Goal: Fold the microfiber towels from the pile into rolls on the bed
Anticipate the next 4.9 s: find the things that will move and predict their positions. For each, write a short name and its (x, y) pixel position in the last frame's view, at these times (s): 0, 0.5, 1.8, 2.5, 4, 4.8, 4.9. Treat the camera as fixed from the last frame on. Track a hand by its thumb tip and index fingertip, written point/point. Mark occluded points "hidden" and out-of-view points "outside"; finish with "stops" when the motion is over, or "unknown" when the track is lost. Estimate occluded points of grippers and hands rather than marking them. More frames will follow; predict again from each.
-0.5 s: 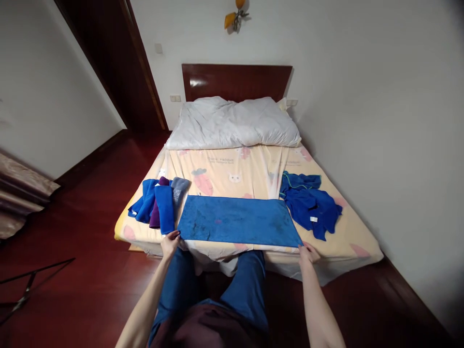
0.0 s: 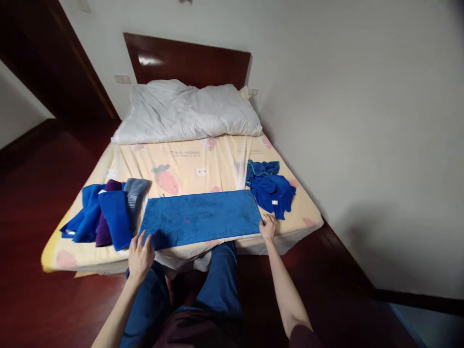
left hand: (151, 244)/(153, 233) (177, 223)/(172, 213) (176, 226)/(171, 215) (169, 213)/(163, 204) (154, 244)/(154, 230) (148, 284)/(144, 273) (148, 284)/(145, 273)
right hand: (262, 219)/(262, 213) (252, 198)/(250, 193) (237, 201)/(242, 193) (237, 215)/(240, 205) (243, 227)/(246, 219) (204, 269)/(201, 261) (198, 277)/(195, 269)

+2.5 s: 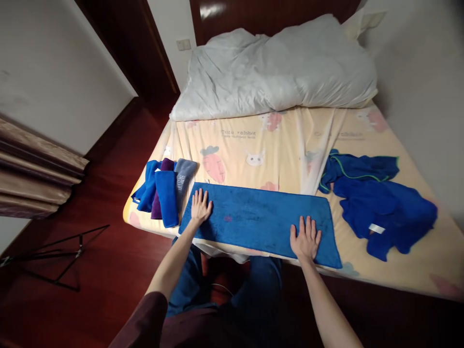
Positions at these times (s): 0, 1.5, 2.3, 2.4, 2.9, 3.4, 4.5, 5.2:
left hand: (211, 202)/(207, 191) (195, 233)/(195, 219) (187, 262)/(186, 250) (187, 262)/(186, 250) (187, 261)/(186, 250) (187, 261)/(186, 250) (188, 257)/(191, 250) (253, 192)/(257, 188)
right hand: (296, 229)/(304, 216) (303, 249)/(310, 240) (241, 278)/(239, 266) (233, 282)/(231, 271) (235, 276)/(241, 258) (242, 260)/(249, 245) stops

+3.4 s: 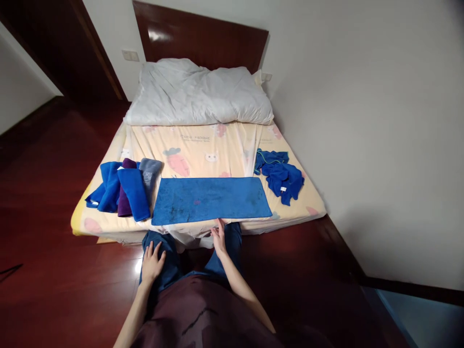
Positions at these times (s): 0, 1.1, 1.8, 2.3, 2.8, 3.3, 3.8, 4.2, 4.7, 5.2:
blue microfiber towel: (212, 199) (212, 199) (212, 199) (216, 199) (220, 197) (229, 187) (210, 179) (206, 182) (215, 209) (199, 262)
left hand: (163, 250)/(160, 242) (164, 244)/(166, 240) (214, 180)/(217, 177) (217, 176)/(217, 175) (218, 170)/(220, 170) (206, 143)/(205, 143) (172, 135)/(172, 132) (168, 137)/(168, 134) (161, 194)/(162, 189) (149, 209)/(151, 204)
right hand: (213, 228)/(216, 218) (211, 226)/(216, 216) (212, 228)/(214, 219) (213, 228)/(216, 219) (216, 226)/(220, 214) (263, 191)/(269, 182) (260, 164)/(262, 157) (261, 169)/(265, 162) (261, 201)/(263, 194) (248, 206)/(249, 201)

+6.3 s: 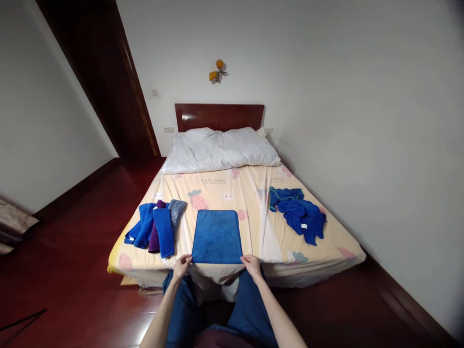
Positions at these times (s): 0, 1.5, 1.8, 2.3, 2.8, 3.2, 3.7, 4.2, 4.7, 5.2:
left hand: (193, 257)/(192, 258) (239, 260)/(237, 262) (238, 263)/(239, 262) (241, 257)/(241, 259) (208, 236)/(205, 227) (209, 236)/(205, 227) (194, 269)/(196, 255) (194, 264)/(202, 258) (188, 259)/(195, 254) (192, 249)/(193, 250)
right hand: (239, 256)/(241, 261) (234, 215)/(235, 221) (235, 214)/(236, 219) (238, 213)/(238, 211) (226, 225)/(226, 217) (227, 221)/(228, 214) (237, 270)/(233, 258) (237, 267)/(232, 257) (242, 266)/(233, 257) (240, 256)/(240, 260)

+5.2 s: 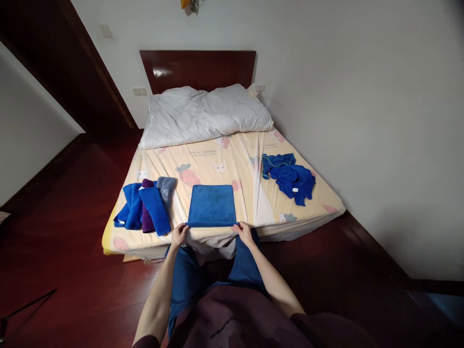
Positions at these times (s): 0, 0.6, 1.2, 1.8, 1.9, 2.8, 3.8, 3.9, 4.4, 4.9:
left hand: (188, 226)/(189, 225) (188, 223)/(190, 225) (196, 224)/(196, 218) (193, 228)/(198, 221) (193, 229)/(198, 221) (192, 233)/(195, 229) (191, 228)/(191, 232) (191, 228)/(191, 231) (203, 239)/(207, 227) (199, 233)/(204, 221)
right hand: (236, 225)/(235, 228) (236, 223)/(236, 228) (233, 227)/(231, 222) (232, 229)/(225, 224) (233, 228)/(227, 223) (244, 227)/(237, 220) (238, 218)/(239, 222) (239, 217)/(239, 221) (234, 231)/(229, 222) (232, 225)/(226, 216)

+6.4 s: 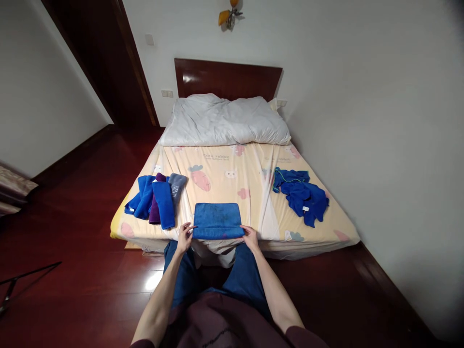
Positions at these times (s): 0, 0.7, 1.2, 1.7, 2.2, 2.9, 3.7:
left hand: (193, 232)/(196, 228) (193, 227)/(192, 229) (204, 237)/(210, 226) (201, 230)/(208, 222) (192, 233)/(197, 226) (194, 217)/(193, 217) (213, 233)/(218, 222)
right hand: (244, 235)/(240, 227) (243, 224)/(242, 225) (235, 234)/(231, 225) (235, 231)/(229, 221) (238, 230)/(234, 224) (237, 217)/(238, 219) (218, 229)/(212, 218)

